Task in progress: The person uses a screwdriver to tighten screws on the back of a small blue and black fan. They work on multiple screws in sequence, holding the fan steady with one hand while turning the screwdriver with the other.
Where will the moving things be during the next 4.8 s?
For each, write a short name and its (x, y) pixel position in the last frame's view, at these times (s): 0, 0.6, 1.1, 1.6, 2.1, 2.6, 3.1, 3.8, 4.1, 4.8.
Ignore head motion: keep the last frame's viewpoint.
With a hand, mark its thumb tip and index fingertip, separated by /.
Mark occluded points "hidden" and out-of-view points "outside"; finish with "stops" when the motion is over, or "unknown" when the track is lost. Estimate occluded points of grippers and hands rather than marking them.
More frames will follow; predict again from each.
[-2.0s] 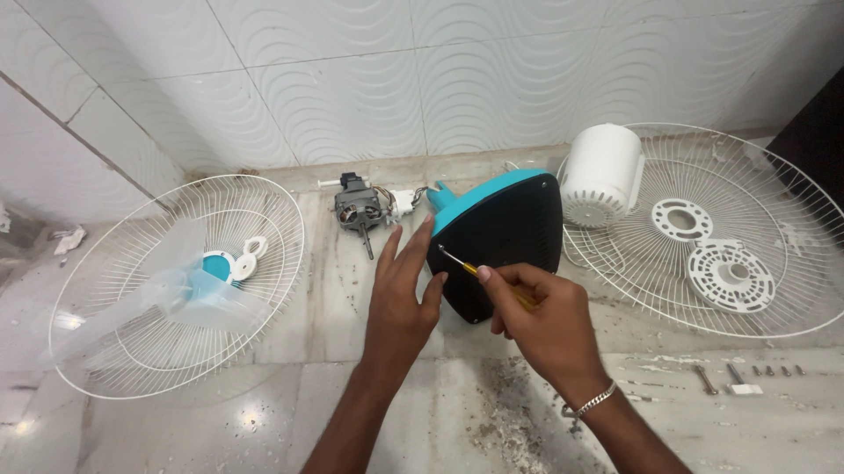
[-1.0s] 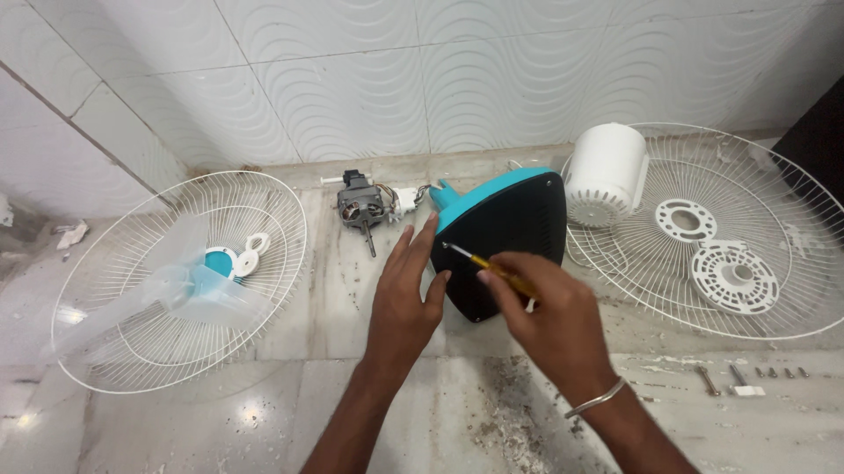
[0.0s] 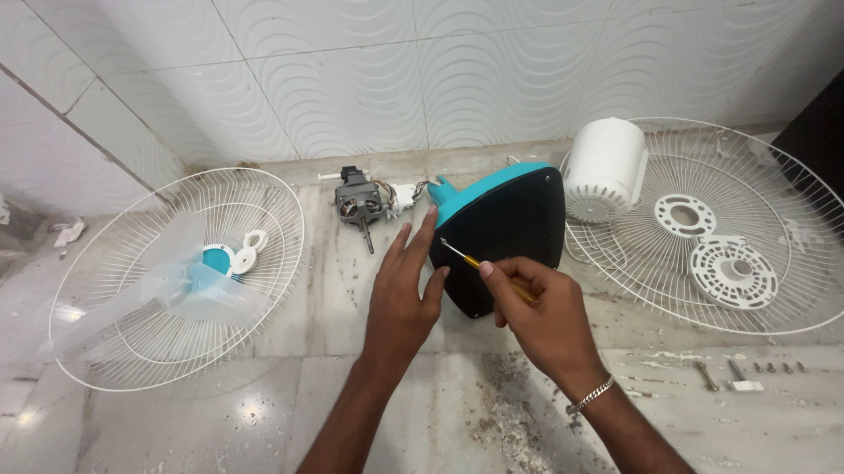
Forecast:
yellow-handled screwdriver: (492, 273) (474, 278) (499, 265) (488, 274) (485, 273) (489, 268) (520, 256) (552, 355) (545, 358) (545, 358)
small silver screw: (443, 241) (441, 242) (440, 240) (442, 240) (439, 241) (440, 243) (441, 240) (441, 240) (441, 240) (466, 254)
left hand: (447, 270)/(434, 211) (444, 272)/(433, 214) (445, 270)/(432, 211) (446, 269)/(433, 211) (445, 270)/(432, 212) (445, 272)/(432, 214) (446, 272)/(431, 213) (446, 270)/(435, 212) (446, 272)/(431, 209) (464, 281)/(462, 224)
right hand: (485, 271)/(483, 284) (470, 291)/(479, 266) (489, 267)/(495, 256) (480, 275)/(482, 278) (473, 275)/(479, 265) (484, 280)/(492, 262) (518, 264)/(527, 273) (548, 352)/(569, 344) (511, 285)/(540, 285) (468, 262)/(475, 255)

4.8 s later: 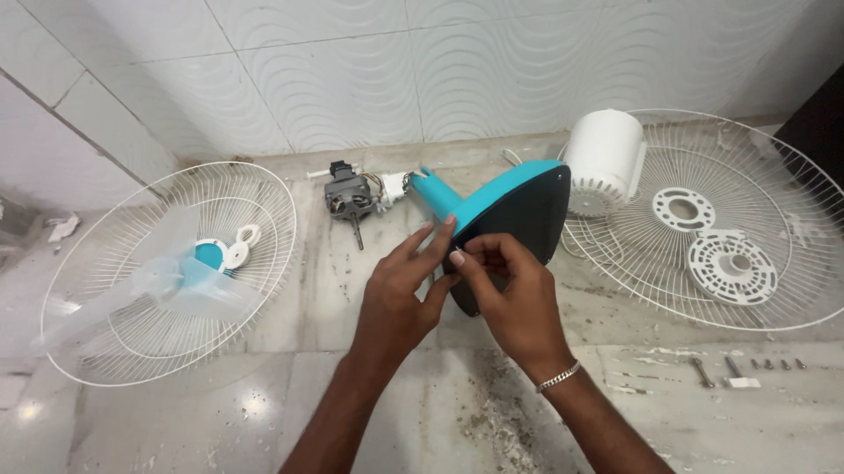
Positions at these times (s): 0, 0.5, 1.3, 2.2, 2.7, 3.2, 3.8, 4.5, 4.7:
blue and black fan base: (506, 230) (500, 234) (491, 229) stops
small silver screw: (458, 250) (470, 251) (540, 242) hidden hidden hidden hidden (675, 365) (675, 365)
left hand: (456, 278)/(453, 220) (452, 276)/(449, 214) (455, 275)/(432, 205) stops
right hand: (460, 259)/(467, 252) (472, 262)/(479, 250) (543, 254)/(546, 246) (714, 346)/(718, 341) (674, 361)/(677, 355) (671, 363)/(677, 361) (683, 351)/(693, 352) (559, 352)/(562, 350) (532, 350)/(551, 341)

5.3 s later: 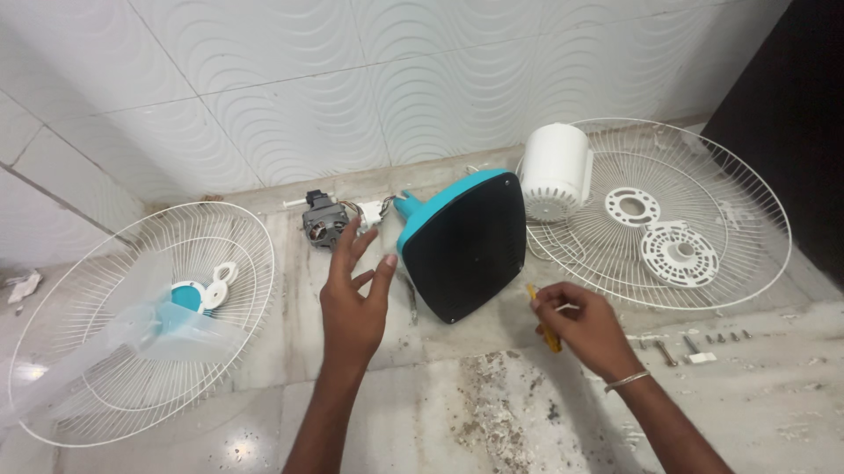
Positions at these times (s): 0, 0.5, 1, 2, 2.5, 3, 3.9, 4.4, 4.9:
yellow-handled screwdriver: (541, 311) (542, 282) (559, 258) (518, 260) (515, 261) (512, 261) (508, 258) (487, 276) (498, 270)
blue and black fan base: (463, 244) (464, 240) (438, 268) (429, 273) (425, 271) (409, 272) (428, 270) (430, 269) (443, 268)
left hand: (390, 256)/(354, 216) (429, 275)/(396, 224) (384, 290)/(366, 234) (371, 277)/(365, 244) (356, 276)/(359, 231) (337, 283)/(325, 241) (374, 286)/(357, 252) (391, 289)/(367, 223) (401, 283)/(390, 221)
right hand: (537, 306)/(537, 302) (546, 277)/(540, 278) (551, 263)/(548, 247) (514, 276)/(514, 256) (513, 276)/(509, 253) (513, 277)/(510, 254) (511, 273)/(509, 258) (493, 290)/(491, 243) (503, 282)/(502, 266)

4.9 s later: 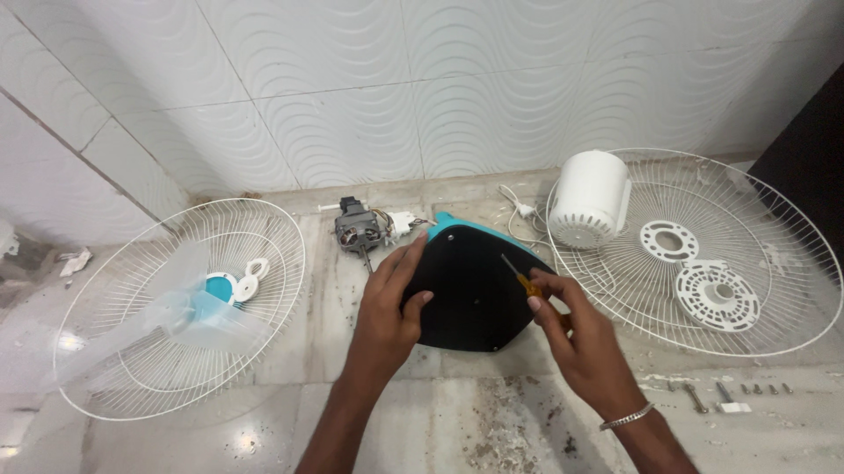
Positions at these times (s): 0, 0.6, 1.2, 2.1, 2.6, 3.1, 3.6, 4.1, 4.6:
yellow-handled screwdriver: (534, 292) (521, 273) (511, 276) (509, 281) (510, 281) (505, 281) stops
left hand: (430, 294)/(425, 232) (435, 292)/(437, 236) (431, 295)/(431, 237) (436, 300)/(438, 237) (438, 301)/(436, 239) (445, 303)/(440, 241) (444, 302)/(438, 244) (447, 304)/(441, 236) (447, 307)/(442, 238)
right hand: (533, 303)/(533, 287) (518, 284)/(514, 254) (509, 283)/(507, 269) (503, 284)/(504, 269) (503, 283)/(507, 265) (501, 287)/(506, 270) (496, 290)/(504, 270) (499, 287)/(493, 286) (493, 296)/(493, 281)

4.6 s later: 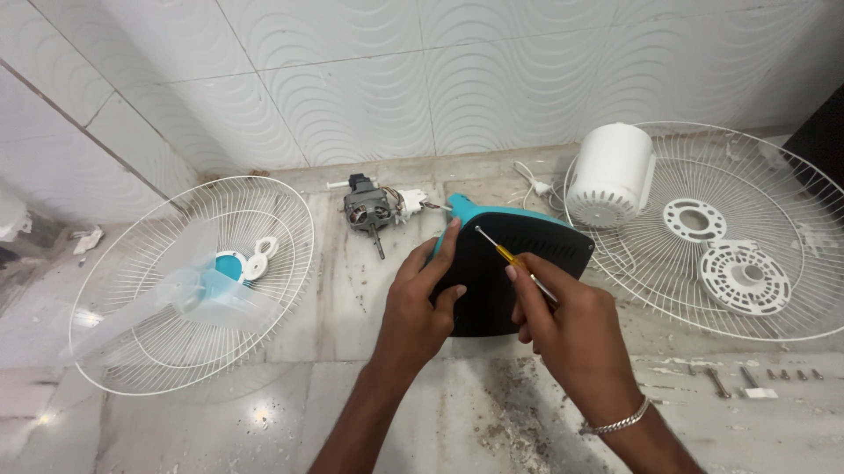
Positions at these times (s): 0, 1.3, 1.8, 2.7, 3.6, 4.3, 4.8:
yellow-handled screwdriver: (518, 266) (522, 266) (528, 261) (528, 264) (519, 270) (539, 259) (530, 266)
right hand: (512, 280)/(511, 264) (519, 274)/(522, 258) (524, 271)/(529, 247) (524, 271)/(534, 262) (513, 277)/(522, 262) (529, 267)/(543, 255) (524, 264)/(530, 270)

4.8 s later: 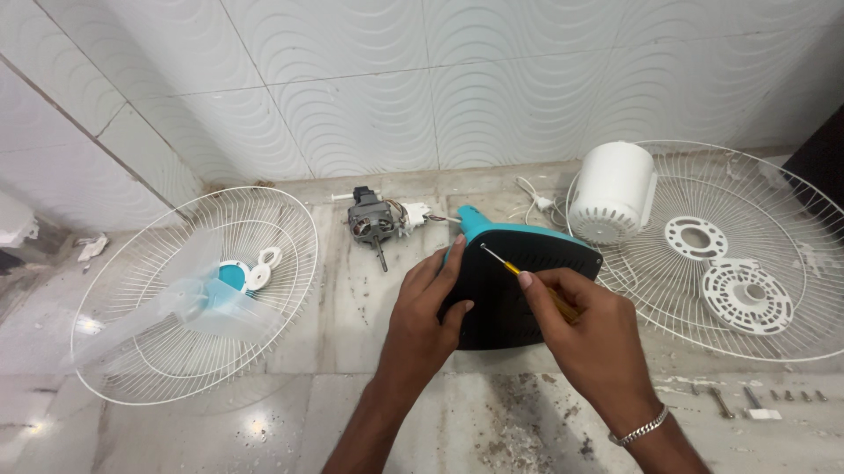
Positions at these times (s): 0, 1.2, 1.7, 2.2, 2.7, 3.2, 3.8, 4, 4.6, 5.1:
yellow-handled screwdriver: (531, 282) (518, 277) (539, 281) (530, 281) (513, 277) (531, 277) (526, 275) (532, 275) (518, 284) (519, 282)
left hand: (469, 307)/(461, 238) (469, 308)/(457, 238) (469, 306)/(461, 239) (469, 308)/(461, 240) (466, 305)/(456, 239) (466, 304)/(450, 236) (464, 303)/(446, 235) (463, 301)/(443, 234) (465, 301)/(449, 231) (465, 301)/(449, 231)
right hand: (526, 280)/(531, 286) (518, 292)/(524, 268) (531, 284)/(537, 276) (521, 288)/(528, 276) (514, 294)/(514, 266) (526, 286)/(533, 269) (522, 288)/(526, 265) (526, 285)/(531, 266) (511, 294)/(514, 270) (514, 292)/(515, 272)

